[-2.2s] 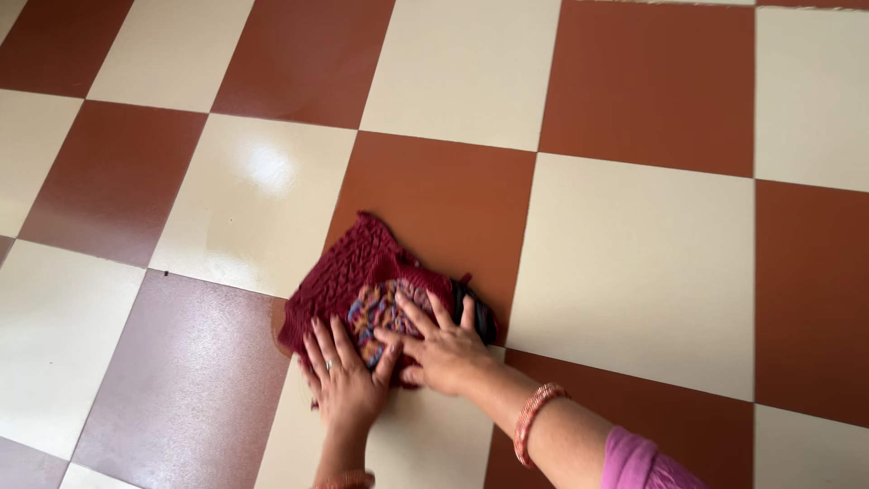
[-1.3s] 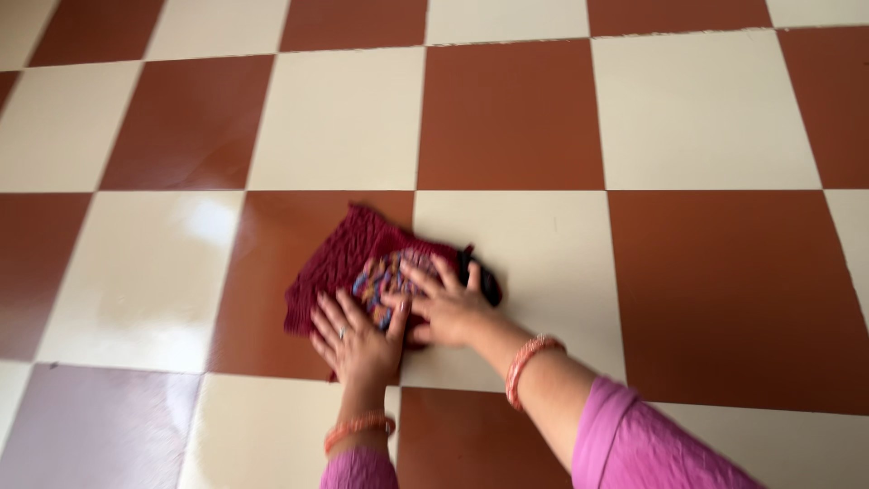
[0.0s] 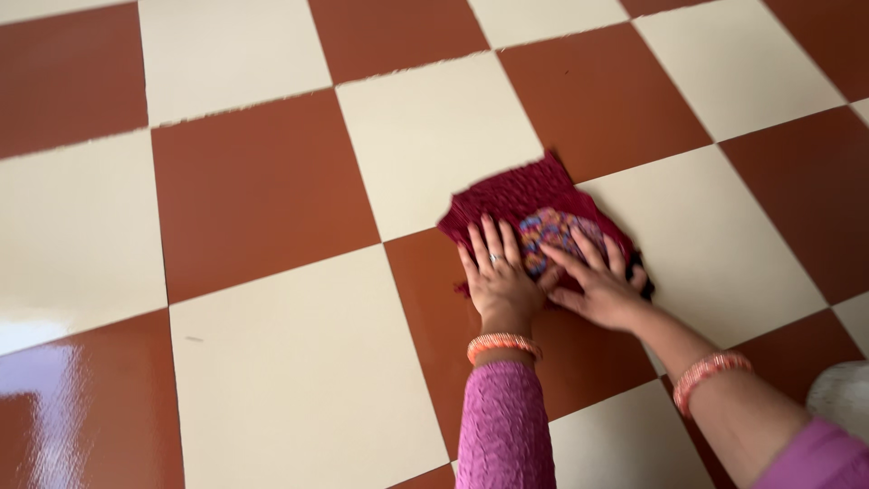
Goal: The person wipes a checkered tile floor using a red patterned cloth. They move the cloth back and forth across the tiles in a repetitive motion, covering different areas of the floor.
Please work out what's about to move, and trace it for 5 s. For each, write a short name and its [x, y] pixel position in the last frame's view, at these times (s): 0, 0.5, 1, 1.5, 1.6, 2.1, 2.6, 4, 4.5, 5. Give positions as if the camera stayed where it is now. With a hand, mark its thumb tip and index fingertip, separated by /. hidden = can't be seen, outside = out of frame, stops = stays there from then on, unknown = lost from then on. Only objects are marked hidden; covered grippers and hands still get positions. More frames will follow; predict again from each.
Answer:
red patterned knitted cloth: [540, 231] [554, 255] [477, 278] [384, 294] [363, 303] [264, 405] [264, 462] [539, 283] [562, 323] [563, 314]
left hand: [560, 268]/[501, 220] [566, 298]/[521, 242] [487, 321]/[441, 271] [397, 339]/[336, 300] [377, 350]/[314, 311] [291, 460]/[208, 444] [302, 482]/[212, 486] [551, 326]/[500, 275] [578, 367]/[531, 308] [572, 360]/[530, 299]
right hand: [549, 300]/[547, 251] [545, 327]/[558, 279] [478, 351]/[479, 301] [395, 373]/[382, 319] [377, 383]/[360, 329] outside/[266, 439] outside [535, 355]/[539, 307] [552, 400]/[556, 354] [548, 392]/[553, 345]

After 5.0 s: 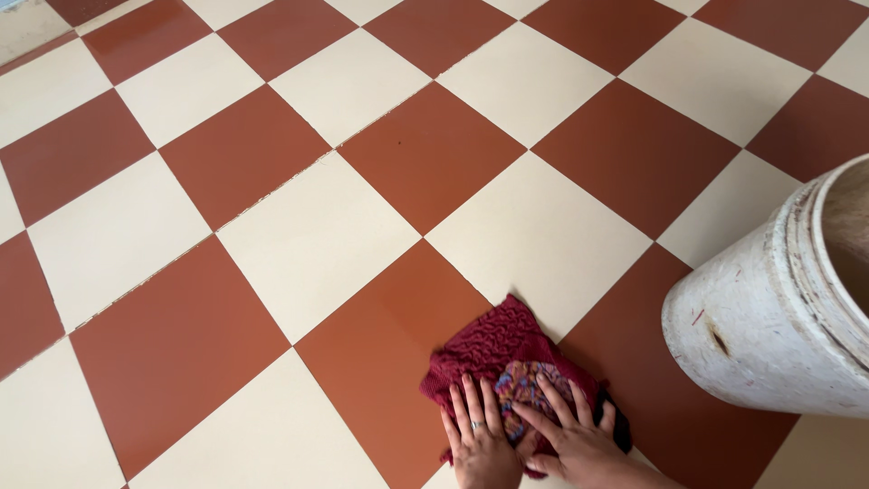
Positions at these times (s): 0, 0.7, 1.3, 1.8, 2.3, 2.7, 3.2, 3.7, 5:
red patterned knitted cloth: [516, 378] [476, 337] [406, 362] [340, 424] outside outside [380, 483] [479, 392] [473, 441]
left hand: [540, 425]/[478, 380] [499, 381]/[434, 339] [441, 406]/[365, 369] [375, 472]/[287, 449] outside outside outside [520, 442]/[443, 410] outside/[436, 448]
right hand: [532, 466]/[520, 410] [493, 417]/[480, 357] [434, 447]/[415, 381] outside/[345, 453] outside outside outside [522, 476]/[494, 417] outside/[483, 461]

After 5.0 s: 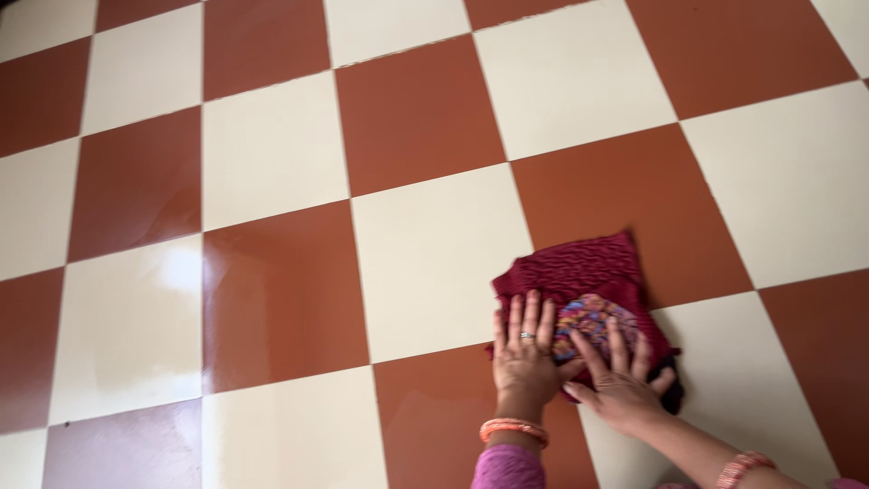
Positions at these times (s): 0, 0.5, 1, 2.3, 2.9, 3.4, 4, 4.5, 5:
red patterned knitted cloth: [581, 312] [501, 283] [437, 271] [306, 383] [411, 338] [506, 293] [586, 251] [577, 219] [654, 248]
left hand: [587, 363]/[548, 299] [513, 331]/[460, 281] [453, 319]/[395, 276] [333, 428]/[247, 411] [440, 380]/[364, 356] [533, 337]/[459, 297] [608, 299]/[540, 247] [594, 273]/[528, 221] [674, 302]/[610, 246]
right hand: [567, 391]/[577, 337] [496, 362]/[495, 309] [443, 354]/[434, 299] [338, 466]/[312, 415] [445, 414]/[419, 364] [529, 367]/[512, 318] [590, 332]/[589, 279] [576, 302]/[574, 249] [656, 334]/[654, 275]

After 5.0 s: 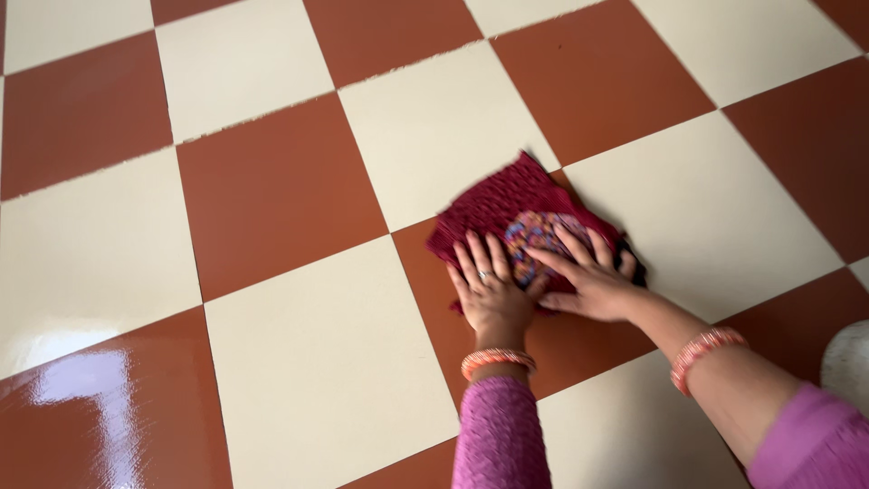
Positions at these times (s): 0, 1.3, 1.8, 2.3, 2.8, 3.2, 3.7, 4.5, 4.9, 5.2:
red patterned knitted cloth: [527, 231] [454, 277] [364, 297] [310, 341] [282, 418] [294, 407] [399, 294] [620, 265] [605, 284] [580, 286]
left hand: [547, 276]/[489, 235] [472, 325]/[415, 284] [386, 341]/[319, 312] [336, 389]/[264, 370] [316, 462]/[231, 466] [332, 439]/[249, 443] [426, 336]/[354, 312] [638, 315]/[579, 259] [624, 335]/[569, 273] [597, 337]/[541, 279]
right hand: [541, 308]/[534, 255] [466, 358]/[454, 303] [389, 377]/[364, 324] [343, 424]/[313, 373] outside/[287, 452] [348, 469]/[306, 426] [436, 365]/[410, 317] [626, 347]/[626, 291] [604, 363]/[608, 309] [577, 366]/[579, 312]

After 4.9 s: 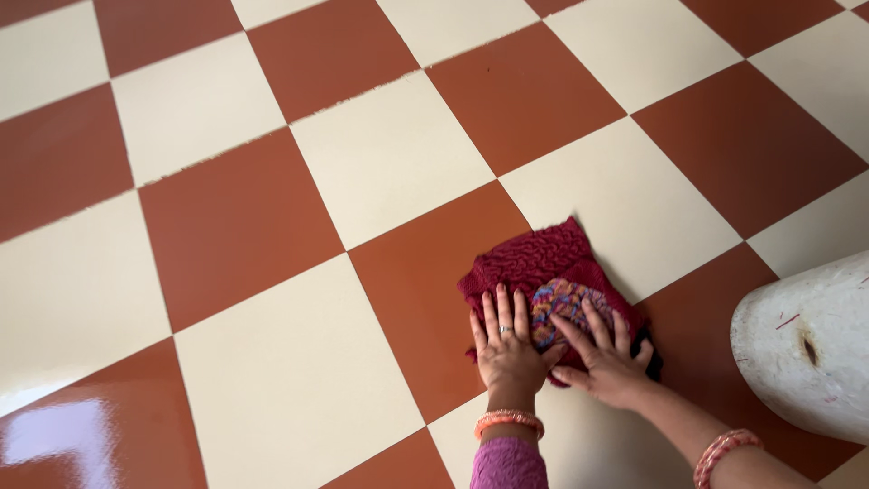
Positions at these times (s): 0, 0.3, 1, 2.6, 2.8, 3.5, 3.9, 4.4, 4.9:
red patterned knitted cloth: [550, 299] [526, 302] [401, 319] [317, 426] [361, 405] [483, 393] [488, 382] [503, 309] [494, 275]
left hand: [567, 349]/[515, 290] [542, 352]/[488, 296] [421, 366]/[359, 330] unknown
right hand: [552, 377]/[556, 323] [526, 381]/[528, 328] [423, 402]/[405, 346] [357, 476]/[338, 469] [407, 477]/[373, 441] [491, 484]/[484, 425] [487, 469]/[485, 415] [503, 390]/[504, 337] [496, 350]/[495, 297]

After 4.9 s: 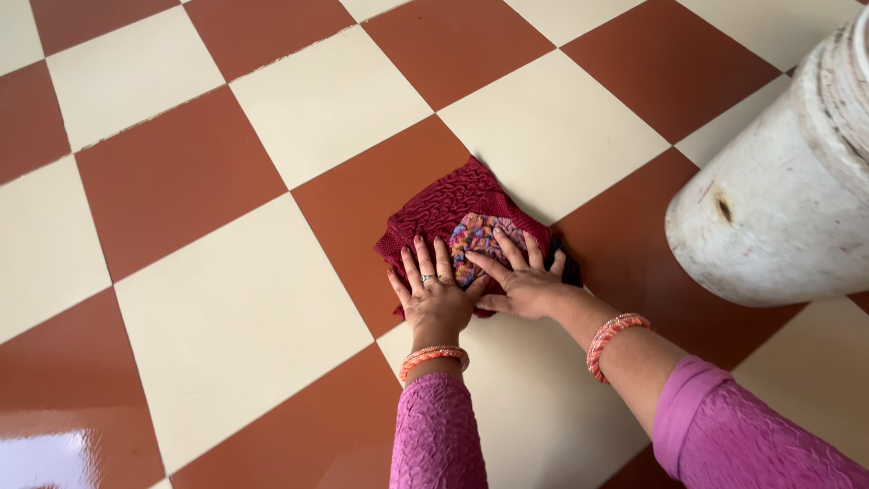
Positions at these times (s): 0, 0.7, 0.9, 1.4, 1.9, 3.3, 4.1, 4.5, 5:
red patterned knitted cloth: [468, 234] [519, 291] [532, 293] [515, 267] [485, 242] [289, 360] [325, 313] [403, 260] [496, 235]
left hand: [488, 277]/[435, 241] [533, 349]/[492, 290] [548, 353]/[505, 293] [532, 321]/[490, 261] [509, 288]/[457, 240] [323, 414]/[249, 385] [365, 366]/[307, 334] [441, 311]/[365, 273] [526, 283]/[464, 237]
right hand: [474, 308]/[472, 258] [517, 379]/[514, 325] [528, 379]/[527, 324] [516, 347]/[517, 291] [493, 319]/[489, 262] [320, 444]/[295, 392] [371, 388]/[340, 339] [444, 334]/[418, 281] [524, 310]/[510, 256]

